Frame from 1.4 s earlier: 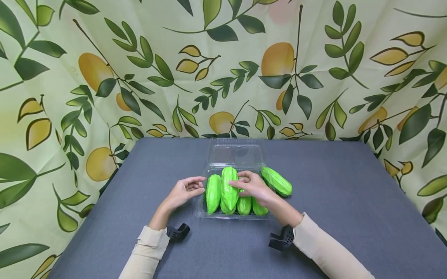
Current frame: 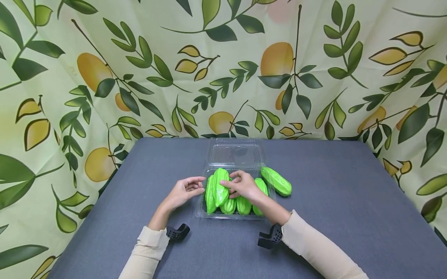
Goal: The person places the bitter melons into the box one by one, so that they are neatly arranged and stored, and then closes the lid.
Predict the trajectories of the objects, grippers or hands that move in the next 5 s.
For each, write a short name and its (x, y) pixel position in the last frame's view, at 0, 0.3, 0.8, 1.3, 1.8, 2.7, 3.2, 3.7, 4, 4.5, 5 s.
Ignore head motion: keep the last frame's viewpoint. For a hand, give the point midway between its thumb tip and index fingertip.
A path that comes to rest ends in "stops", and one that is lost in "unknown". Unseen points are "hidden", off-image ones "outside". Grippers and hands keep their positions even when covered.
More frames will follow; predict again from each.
right hand: (226, 180) (229, 180) (235, 182) (245, 179) (260, 173) (277, 171) (283, 170) (284, 170) (284, 172) (282, 175) (280, 178)

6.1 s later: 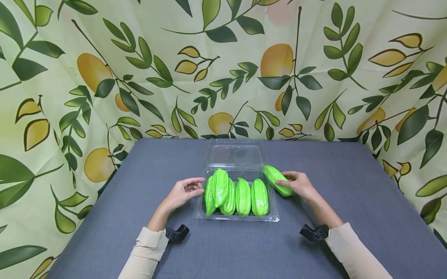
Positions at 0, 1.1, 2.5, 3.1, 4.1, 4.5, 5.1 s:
green bitter melon: (278, 181) (283, 178) (279, 179) (274, 182) (264, 186) (259, 188) (258, 189)
right hand: (282, 179) (288, 175) (285, 177) (279, 180) (270, 182) (265, 185) (262, 185)

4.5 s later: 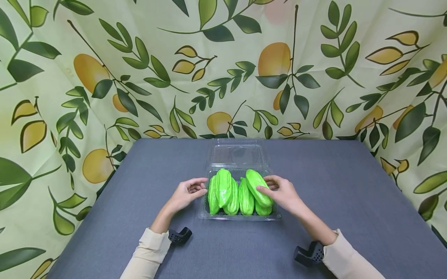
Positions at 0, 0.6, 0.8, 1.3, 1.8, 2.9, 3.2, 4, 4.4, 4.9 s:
clear plastic clamshell box: (239, 184) (239, 184) (240, 185) (244, 186) (250, 187) stops
left hand: (207, 187) (208, 187) (208, 187) (213, 188) (218, 189) (214, 163) (217, 160) stops
right hand: (263, 184) (261, 184) (261, 184) (270, 180) (285, 171) (279, 163) (282, 161) stops

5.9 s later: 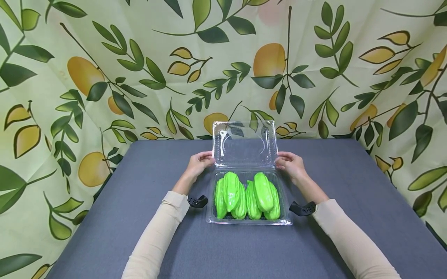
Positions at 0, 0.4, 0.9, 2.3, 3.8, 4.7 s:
left hand: (216, 158) (214, 153) (214, 151) (215, 147) (211, 142) (211, 156)
right hand: (280, 158) (281, 158) (281, 152) (285, 144) (290, 145) (294, 153)

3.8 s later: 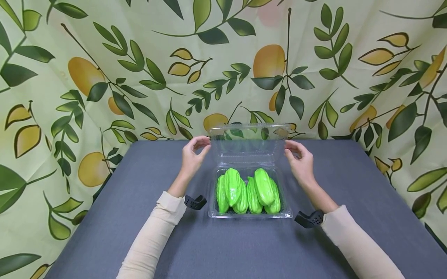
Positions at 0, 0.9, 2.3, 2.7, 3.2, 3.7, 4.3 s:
clear plastic clamshell box: (249, 174) (250, 180) (250, 184) (250, 186) (250, 183) (250, 178) (250, 177)
left hand: (211, 142) (210, 156) (208, 163) (209, 167) (211, 173) (214, 179) (215, 184)
right hand: (289, 146) (294, 154) (299, 160) (299, 165) (297, 171) (292, 176) (289, 182)

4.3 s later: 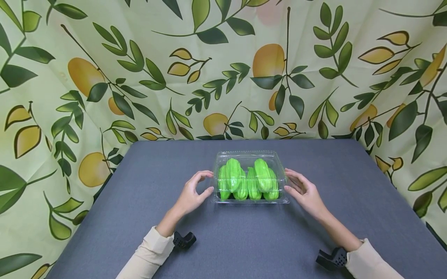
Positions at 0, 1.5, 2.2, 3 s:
left hand: (215, 184) (215, 192) (219, 201) (219, 199)
right hand: (289, 181) (288, 193) (284, 200) (284, 198)

